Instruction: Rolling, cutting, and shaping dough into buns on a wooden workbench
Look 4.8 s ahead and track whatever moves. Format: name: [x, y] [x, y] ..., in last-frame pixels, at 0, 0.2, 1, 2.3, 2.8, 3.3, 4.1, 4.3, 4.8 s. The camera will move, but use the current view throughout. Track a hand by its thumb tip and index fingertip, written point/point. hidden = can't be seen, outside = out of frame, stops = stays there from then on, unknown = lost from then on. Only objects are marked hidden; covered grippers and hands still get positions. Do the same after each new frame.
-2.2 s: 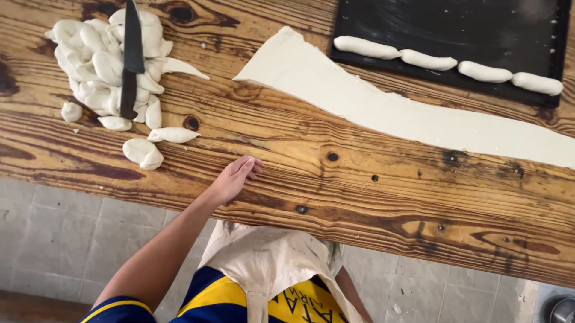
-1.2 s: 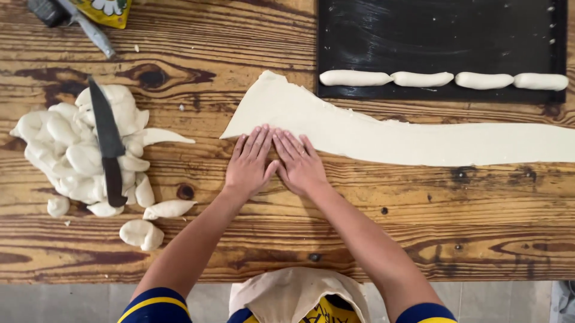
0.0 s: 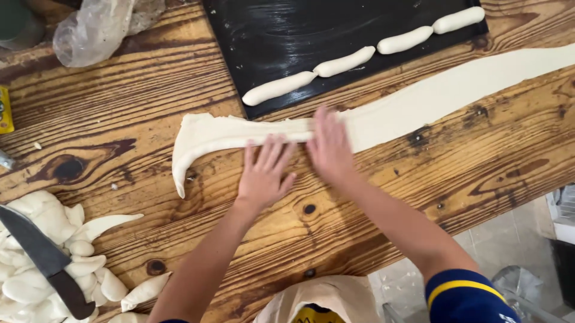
long length of dough: [359, 127] [376, 121] [381, 113] [381, 109] [394, 105] [393, 104] [408, 97] [414, 96] [406, 89]
left hand: [293, 173]/[290, 142] [305, 162]/[300, 132] [343, 158]/[337, 126] [401, 134]/[405, 105] [402, 133]/[409, 105] [396, 133]/[406, 107] [460, 113]/[457, 87] [472, 102]/[472, 75] [503, 85]/[507, 55]
right hand: [307, 145]/[316, 119] [327, 122]/[340, 95] [370, 107]/[383, 81] [418, 115]/[416, 91] [442, 90]/[446, 65] [448, 114]/[451, 89] [466, 87]/[469, 60] [487, 56]/[505, 24] [495, 73]/[504, 43]

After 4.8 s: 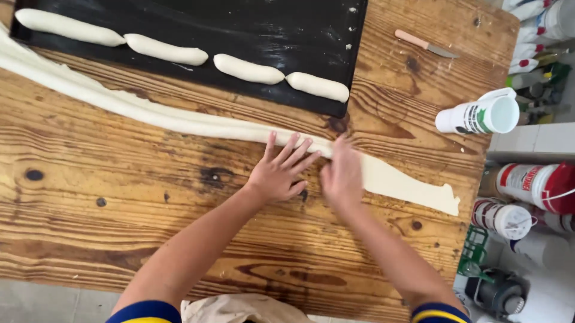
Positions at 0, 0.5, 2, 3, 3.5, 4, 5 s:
large dark-handled kitchen knife: outside outside outside outside outside outside [49, 92]
long length of dough: [216, 127] [228, 135] [172, 124] [172, 124] [160, 122] [157, 121] [140, 121]
left hand: [309, 184]/[321, 155] [329, 176]/[341, 148] outside outside outside outside outside
right hand: [321, 170]/[338, 145] [355, 171]/[373, 146] [239, 246]/[244, 248] outside [6, 122]/[17, 118] outside [96, 110]/[73, 100]

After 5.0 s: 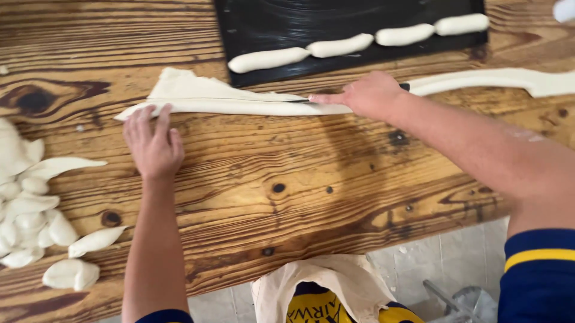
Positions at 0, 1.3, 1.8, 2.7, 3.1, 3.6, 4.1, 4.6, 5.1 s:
large dark-handled kitchen knife: [314, 100] [544, 69] outside [573, 71] [543, 144] [524, 150] stops
long length of dough: [332, 108] [365, 102] [365, 102] [348, 105] [342, 101] [309, 97] stops
flat dough offcut with a thin tail: hidden hidden hidden outside outside outside [474, 161] [318, 277] outside
left hand: [172, 128]/[170, 106] [333, 144]/[315, 132] [398, 139]/[400, 118] [510, 95]/[519, 73] [513, 90]/[521, 68] [447, 172]/[442, 152] [422, 197]/[417, 175] [303, 249]/[322, 244] [80, 232]/[72, 235]
right hand: [350, 100]/[316, 104] outside/[520, 68] outside [544, 110]/[557, 72] [528, 166]/[536, 143] [539, 75]/[536, 70] unknown

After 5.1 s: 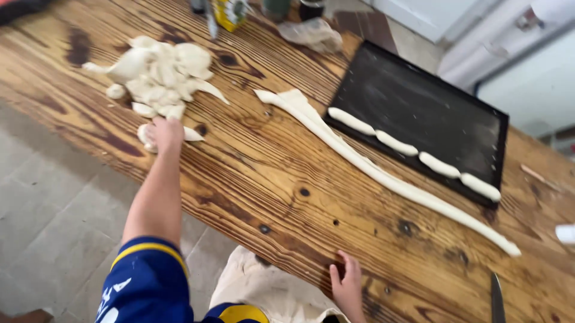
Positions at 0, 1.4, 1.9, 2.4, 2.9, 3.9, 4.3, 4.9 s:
large dark-handled kitchen knife: [497, 303] [497, 303] [499, 308] [501, 313] [503, 317] [554, 292] stops
long length of dough: [382, 177] [382, 177] [382, 177] [382, 177] [382, 177] [382, 177] [382, 177] [355, 187]
long ragged dough trimming: [305, 108] [319, 166] [373, 209] [262, 166] hidden hidden hidden hidden
left hand: [174, 121]/[167, 120] [218, 124]/[234, 111] [359, 237]/[376, 186] [247, 168]/[253, 157] unknown
right hand: [335, 267]/[340, 253] [540, 192]/[566, 159] [392, 192]/[369, 201] [367, 195]/[348, 174] [464, 318]/[491, 320] [548, 302]/[561, 311] [424, 224]/[437, 212] [364, 189]/[369, 186]

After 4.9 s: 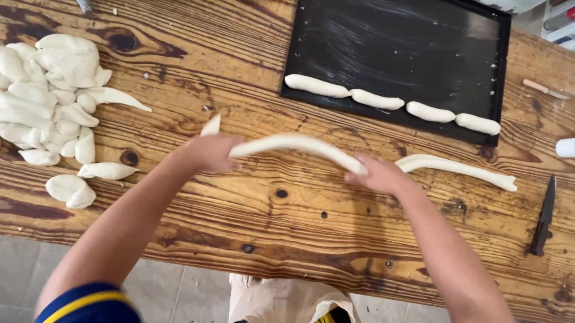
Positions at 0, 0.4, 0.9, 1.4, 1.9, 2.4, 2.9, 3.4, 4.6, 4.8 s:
long length of dough: [337, 156] [329, 189] [305, 190] [341, 200] [336, 205] [352, 215] [361, 212] [354, 206] [334, 215] [339, 189]
left hand: [240, 170]/[240, 152] [220, 231]/[215, 198] [363, 211]/[363, 191] [368, 215]/[360, 203] [362, 221]/[361, 204] [490, 290]/[502, 267] [493, 275]/[497, 246] [476, 232]/[474, 200] [405, 248]/[411, 222] [405, 182]/[405, 156]
right hand: [346, 183]/[352, 171] [358, 206]/[357, 180] [398, 226]/[398, 207] [510, 260]/[507, 244] [522, 282]/[516, 269] [487, 269]/[494, 250] [509, 265]/[515, 243] [525, 249]/[535, 232] [434, 248]/[434, 228] [451, 207]/[457, 188]

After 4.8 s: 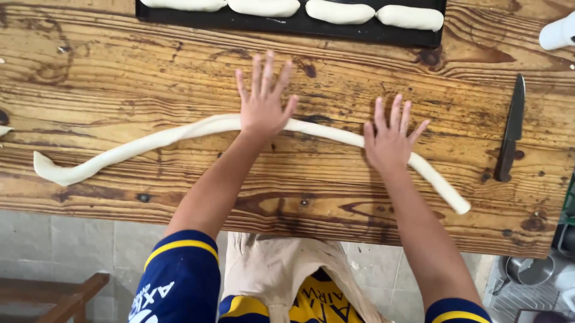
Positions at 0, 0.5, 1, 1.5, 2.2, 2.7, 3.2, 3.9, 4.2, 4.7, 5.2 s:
long length of dough: [252, 122] [252, 154] [228, 153] [210, 129] [208, 126] [205, 128] [209, 171] [201, 153] [177, 158] [165, 158] [182, 154]
left hand: [296, 101]/[291, 67] [248, 153]/[244, 120] [211, 169]/[199, 138] [168, 123]/[141, 87] [120, 117]/[91, 83] [65, 110]/[35, 79] [92, 197]/[74, 174] [38, 180]/[22, 170] [9, 173]/outside [13, 116]/[21, 91] [44, 135]/[67, 116]
right hand: [365, 126]/[375, 102] [377, 148]/[379, 123] [223, 157]/[223, 129] [227, 120]/[230, 93] [247, 107]/[253, 80] [258, 102]/[267, 73] [270, 176]/[273, 152] [272, 159]/[283, 145] [280, 171]/[296, 154] [270, 167]/[289, 154] [275, 179]/[293, 163]

